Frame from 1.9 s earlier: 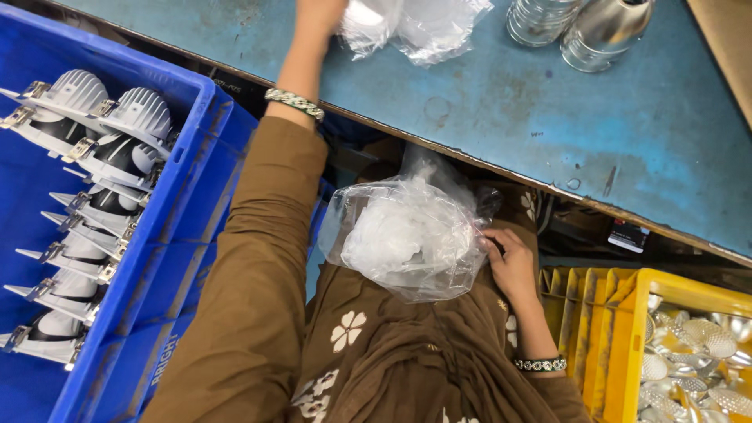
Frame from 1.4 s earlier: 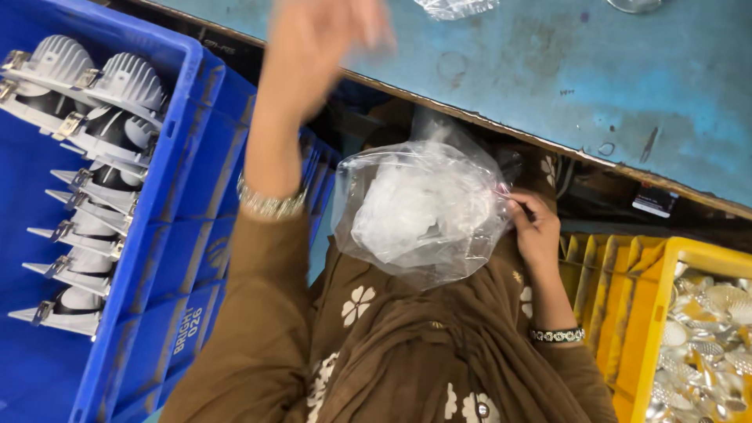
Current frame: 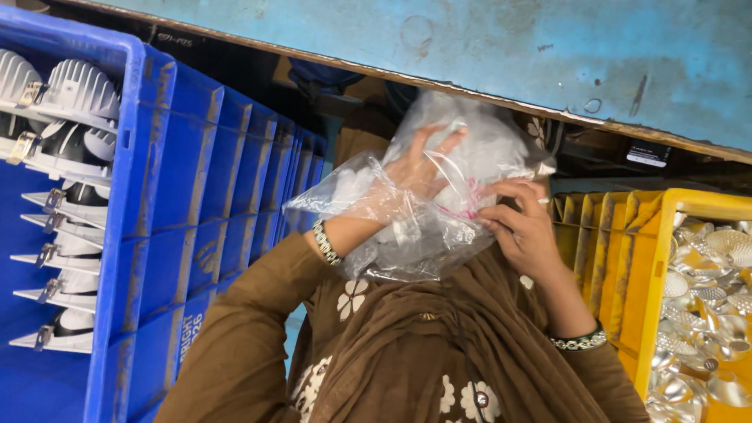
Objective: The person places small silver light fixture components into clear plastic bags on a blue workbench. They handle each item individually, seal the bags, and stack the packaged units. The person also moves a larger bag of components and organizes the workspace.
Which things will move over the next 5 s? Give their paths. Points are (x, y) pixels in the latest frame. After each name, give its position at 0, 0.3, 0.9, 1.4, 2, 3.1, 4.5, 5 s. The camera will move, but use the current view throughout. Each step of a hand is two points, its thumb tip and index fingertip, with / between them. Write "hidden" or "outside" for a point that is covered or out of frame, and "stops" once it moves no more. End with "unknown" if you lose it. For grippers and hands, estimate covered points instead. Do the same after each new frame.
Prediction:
large clear plastic bag of pouches: (435, 182) (446, 189) (435, 183) (430, 183) (432, 178) (429, 181) (448, 151) (409, 165)
left hand: (451, 182)/(460, 128) (473, 154)/(470, 112) (455, 139)/(437, 135) (449, 142)/(446, 140) (445, 128)/(459, 99) (442, 130)/(435, 123) (398, 144)/(409, 122) unknown
right hand: (484, 217)/(483, 215) (482, 216)/(476, 219) (454, 212)/(456, 206) (449, 218)/(437, 198) (454, 217)/(442, 202) (455, 213)/(442, 203) (477, 165)/(466, 157) (464, 175)/(456, 170)

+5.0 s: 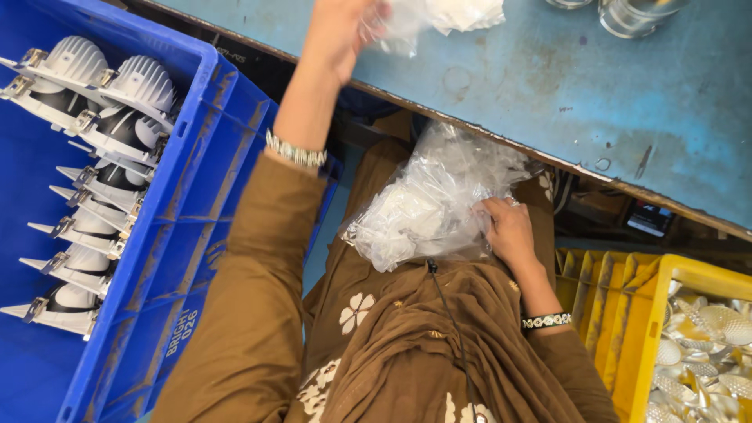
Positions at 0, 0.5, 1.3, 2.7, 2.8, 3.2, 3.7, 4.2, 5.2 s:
large clear plastic bag of pouches: (432, 197) (437, 197) (435, 197) (431, 196) (420, 207) (439, 192) (434, 189) (440, 188) (456, 187)
right hand: (484, 215)/(476, 209) (491, 210)/(479, 204) (458, 243)/(454, 206) (414, 289)/(410, 305) (391, 292)/(398, 297) (431, 250)/(423, 249) (443, 249)/(435, 246) (450, 252)/(439, 253) (535, 207)/(517, 213)

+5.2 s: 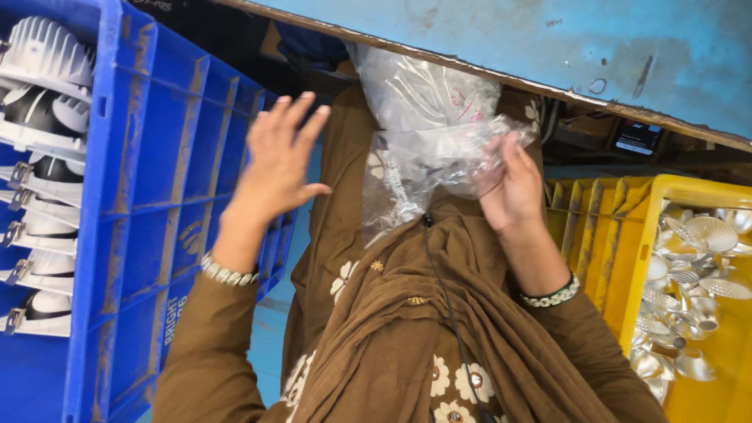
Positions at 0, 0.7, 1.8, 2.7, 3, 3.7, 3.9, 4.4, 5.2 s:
large clear plastic bag of pouches: (429, 129) (413, 130) (372, 124) (396, 157) (398, 160) (421, 146) (417, 138) (414, 139) (455, 143)
left hand: (332, 195)/(325, 108) (347, 111)/(359, 105) (324, 116)/(344, 101) (395, 149)/(401, 135) (393, 157)/(398, 142) (440, 182)/(432, 143) (435, 167)/(425, 136) (431, 174)/(431, 164) (449, 218)/(422, 133)
right hand: (516, 139)/(497, 148) (482, 177)/(522, 97) (398, 210)/(415, 144) (411, 178)/(442, 94) (431, 156)/(448, 132) (460, 150)/(471, 130) (467, 155)/(469, 130) (432, 151)/(467, 100) (495, 121)/(504, 111)

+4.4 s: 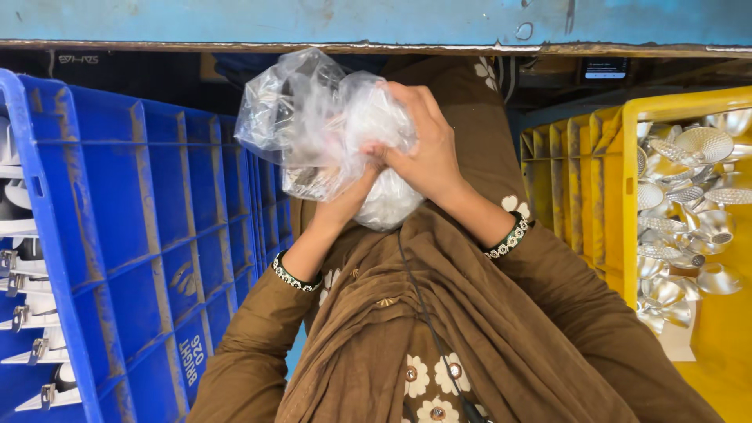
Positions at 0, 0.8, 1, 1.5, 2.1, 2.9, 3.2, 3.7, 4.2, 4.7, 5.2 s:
large clear plastic bag of pouches: (353, 135) (395, 130) (390, 127) (375, 119) (380, 118) (387, 125) (391, 116) (381, 125) (392, 132) (400, 126) (373, 128)
left hand: (385, 164)/(385, 152) (409, 206)/(364, 125) (405, 180)/(383, 135) (365, 150)/(351, 125) (384, 199)/(335, 129) (381, 198)/(352, 145) (381, 165)/(378, 148) (350, 141)/(288, 79) (393, 140)/(364, 99) (407, 147)/(392, 128) (321, 157)/(307, 134)
right hand: (365, 147)/(384, 86) (426, 98)/(436, 83) (421, 96)/(436, 78) (392, 185)/(401, 140) (400, 166)/(402, 147) (411, 166)/(416, 118) (400, 159)/(404, 125) (413, 163)/(410, 149) (408, 165)/(399, 141) (408, 157)/(407, 127) (429, 126)/(430, 107)

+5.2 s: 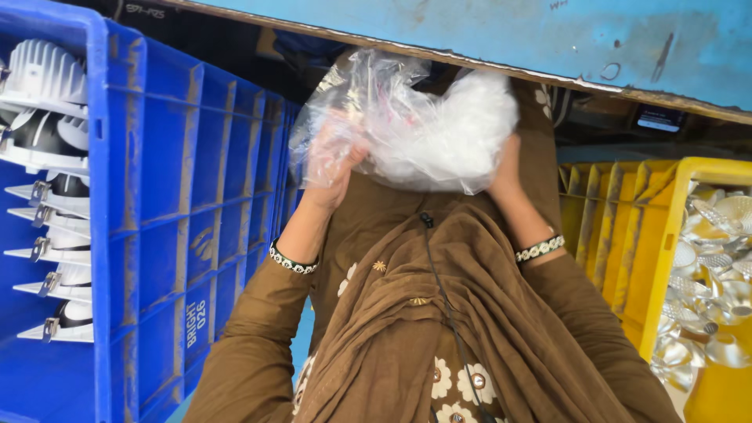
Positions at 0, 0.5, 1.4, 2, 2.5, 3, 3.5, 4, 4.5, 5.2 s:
large clear plastic bag of pouches: (423, 132) (405, 136) (417, 130) (280, 144) outside outside hidden hidden hidden hidden
left hand: (369, 150)/(359, 125) (405, 184)/(399, 177) (413, 177)/(411, 140) (182, 138)/(150, 80) outside outside outside outside outside outside
right hand: (472, 141)/(477, 122) (500, 158)/(508, 126) (446, 200)/(441, 203) (538, 195)/(554, 148) (638, 11)/outside (633, 5)/outside outside outside outside outside

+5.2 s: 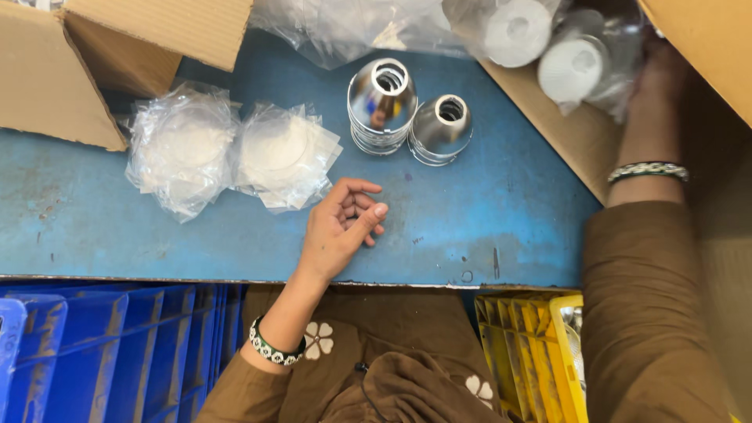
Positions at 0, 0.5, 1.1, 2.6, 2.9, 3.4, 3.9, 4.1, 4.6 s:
silver cone reflector: hidden (617, 65) (463, 200) (448, 227) (447, 230) (437, 230) (414, 230) (415, 230) (408, 238)
small clear plastic wrapper: hidden (617, 65) (463, 200) (456, 222) (454, 229) (433, 227) (418, 226) (425, 229) (475, 238)
plastic-wrapped silver reflector: hidden (612, 61) (457, 193) (370, 210) stops
plastic-wrapped silver reflector: (573, 71) (500, 179) stops
left hand: (382, 210)/(377, 192) (377, 209)/(375, 196) (418, 279)/(391, 188) (461, 276)/(461, 238) (440, 275)/(431, 258) (422, 256)/(400, 226) (423, 247)/(392, 212) (412, 242)/(380, 206) (399, 249)/(373, 208)
right hand: (652, 24)/(666, 7) (643, 56)/(659, 46) (493, 204)/(480, 185) (477, 241)/(459, 192) (470, 249)/(457, 194) (428, 257)/(438, 202) (432, 234)/(429, 215) (448, 238)/(455, 213) (505, 218)/(508, 216)

